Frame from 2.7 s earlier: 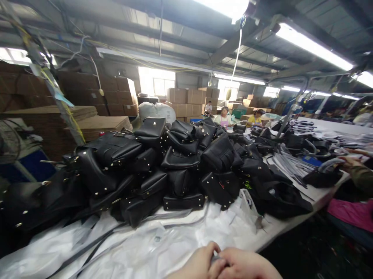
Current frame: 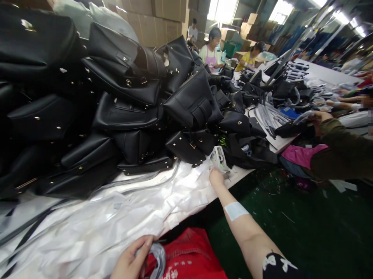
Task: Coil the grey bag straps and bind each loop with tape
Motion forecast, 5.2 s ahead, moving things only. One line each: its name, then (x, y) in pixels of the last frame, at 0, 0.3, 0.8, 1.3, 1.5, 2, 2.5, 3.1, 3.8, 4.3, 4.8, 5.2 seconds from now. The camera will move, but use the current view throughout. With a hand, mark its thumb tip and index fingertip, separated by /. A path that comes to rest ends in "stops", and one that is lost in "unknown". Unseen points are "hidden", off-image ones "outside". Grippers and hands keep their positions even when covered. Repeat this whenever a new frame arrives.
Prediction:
grey bag strap: (155, 262) (149, 267) (142, 271) (138, 275) (141, 271) (144, 274) (152, 271) (151, 271) (147, 272) (152, 270) (153, 276) (152, 277)
left hand: (153, 239)/(156, 241) (152, 239)/(156, 242) (146, 240)/(151, 242) (142, 243)/(146, 245) (145, 242)/(148, 245) (149, 243)/(152, 248) (155, 241)/(160, 244) (154, 241)/(159, 244) (152, 241)/(157, 245) (157, 241)/(159, 246) (157, 243)/(161, 248) (156, 246)/(160, 249)
right hand: (212, 173)/(213, 172) (210, 175)/(208, 174) (206, 182)/(206, 182) (211, 175)/(211, 173) (208, 181)/(208, 182) (212, 181)/(211, 182) (207, 196)/(204, 193) (196, 194)/(200, 193) (208, 192)/(208, 191) (209, 192)/(208, 190) stops

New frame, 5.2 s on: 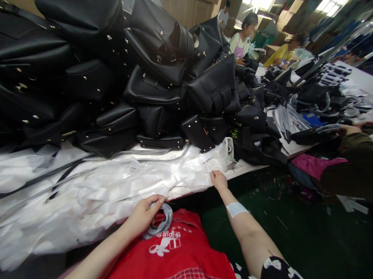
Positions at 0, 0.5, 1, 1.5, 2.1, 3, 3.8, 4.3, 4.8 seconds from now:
grey bag strap: (160, 220) (164, 220) (165, 220) (164, 218) (163, 217) (164, 216) (159, 217) (149, 215) (145, 216)
flat tan stick: (207, 168) (209, 168) (208, 170) (208, 168) (208, 169) (208, 167) (195, 150) (148, 196) (143, 195)
left hand: (166, 199)/(167, 204) (169, 200)/(169, 206) (170, 199)/(171, 204) (170, 197)/(171, 202) (168, 196)/(170, 202) (169, 197)/(171, 202) (166, 199)/(171, 203) (152, 186)/(162, 196) (149, 188)/(158, 196)
right hand: (211, 174)/(212, 173) (213, 174)/(213, 175) (211, 175)/(211, 174) (212, 175)/(211, 176) (211, 175)/(210, 174) (212, 171)/(212, 172) (202, 156)/(199, 152) (157, 212)/(155, 199) (163, 208)/(158, 202)

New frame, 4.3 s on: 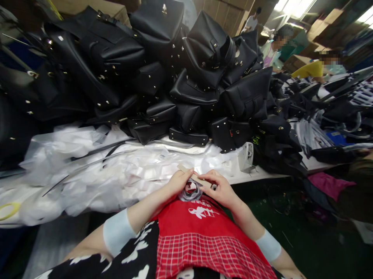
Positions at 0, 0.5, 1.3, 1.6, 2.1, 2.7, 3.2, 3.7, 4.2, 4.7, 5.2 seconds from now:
grey bag strap: (191, 191) (189, 191) (197, 198) (195, 194) (199, 172) (195, 189) (194, 194) (199, 198) (198, 196) (200, 192) (197, 189)
flat tan stick: (192, 176) (191, 174) (202, 185) (200, 182) (201, 171) (202, 161) stops
left hand: (195, 169)/(199, 179) (195, 170)/(197, 179) (204, 180)/(202, 192) (203, 181)/(202, 187) (206, 157)/(202, 167) (198, 169)/(200, 176) (199, 176)/(201, 182) (203, 191)/(208, 191) (202, 184)/(204, 187) (200, 181)/(197, 183) (203, 182)/(203, 177)
right hand: (202, 189)/(199, 180) (208, 186)/(201, 182) (207, 166)/(207, 174) (206, 159)/(205, 169) (249, 153)/(242, 151) (209, 190)/(207, 191) (198, 181)/(200, 183) (201, 176)/(200, 184) (202, 178)/(201, 179) (199, 181)/(201, 184) (208, 187)/(201, 174)

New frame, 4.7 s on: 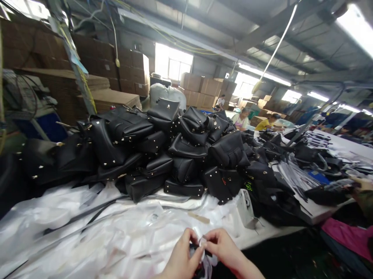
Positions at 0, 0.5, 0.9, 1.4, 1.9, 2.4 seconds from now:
grey bag strap: (203, 263) (200, 259) (214, 232) (235, 234) (237, 230) (229, 236)
piece of clear tape: hidden hidden hidden (253, 216) (261, 227) (232, 235)
left hand: (201, 246)/(198, 249) (205, 246)/(205, 240) (217, 224)/(214, 224) (235, 221)/(231, 225) (239, 222)/(232, 223) (231, 231)/(226, 226)
right hand: (200, 245)/(204, 250) (211, 254)/(201, 235) (250, 220)/(246, 212) (253, 211)/(252, 215) (261, 227)/(261, 231) (232, 233)/(233, 243)

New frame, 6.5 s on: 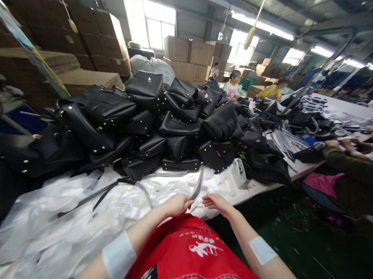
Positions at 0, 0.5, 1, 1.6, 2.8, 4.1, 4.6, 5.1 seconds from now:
grey bag strap: (196, 190) (239, 218) (223, 190) (216, 223) (209, 189) (215, 186) (227, 194) (205, 179)
left hand: (192, 201)/(189, 211) (197, 251)/(192, 257) (155, 178)/(154, 176) (235, 226)/(228, 233) (203, 164)/(204, 159) unknown
right hand: (206, 192)/(202, 200) (218, 159)/(214, 161) (317, 191)/(310, 191) (242, 213)/(232, 207) (213, 216)/(208, 224) (216, 205)/(212, 198) (228, 204)/(225, 188) (218, 212)/(211, 215)

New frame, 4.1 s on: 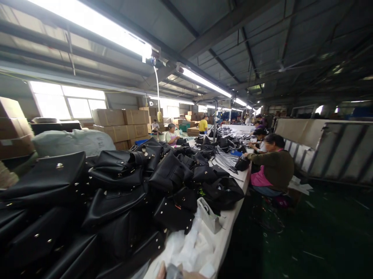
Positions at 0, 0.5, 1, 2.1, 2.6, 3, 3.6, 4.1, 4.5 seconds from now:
grey bag strap: (173, 272) (191, 270) (158, 272) (169, 275) outside outside outside outside outside
right hand: outside outside/(187, 262) outside outside unknown

